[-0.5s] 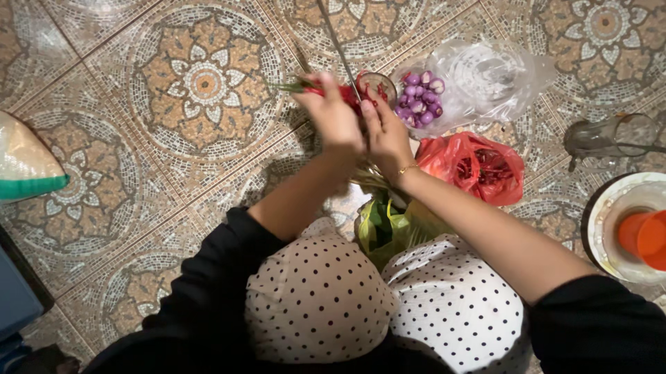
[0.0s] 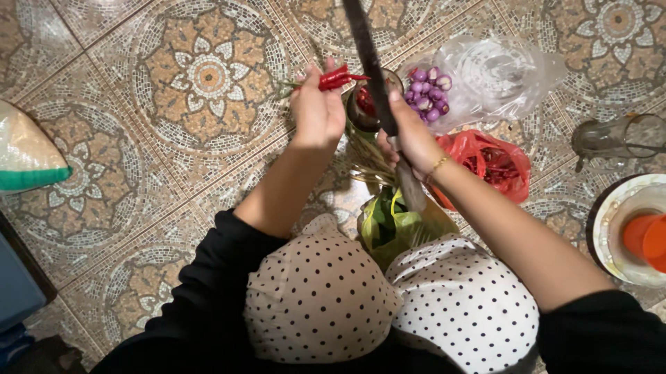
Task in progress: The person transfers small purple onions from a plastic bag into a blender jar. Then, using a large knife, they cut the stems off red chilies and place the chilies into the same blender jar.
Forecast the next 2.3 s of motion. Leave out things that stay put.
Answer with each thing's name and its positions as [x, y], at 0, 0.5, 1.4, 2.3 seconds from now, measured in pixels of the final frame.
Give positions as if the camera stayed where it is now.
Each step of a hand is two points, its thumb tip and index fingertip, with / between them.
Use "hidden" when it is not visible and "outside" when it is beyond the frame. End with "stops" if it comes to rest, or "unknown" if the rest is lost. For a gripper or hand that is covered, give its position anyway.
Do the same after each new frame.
large knife: [379, 91] [389, 94] [367, 66] [398, 96]
bunch of red chilies: [331, 79] [356, 80] [358, 83] [336, 81]
left hand: [311, 71]/[313, 70] [347, 68]/[361, 70] [366, 77]/[362, 73] [318, 72]/[336, 57]
right hand: [396, 92]/[383, 119] [408, 82]/[382, 128] [378, 85]/[377, 51] [410, 81]/[393, 119]

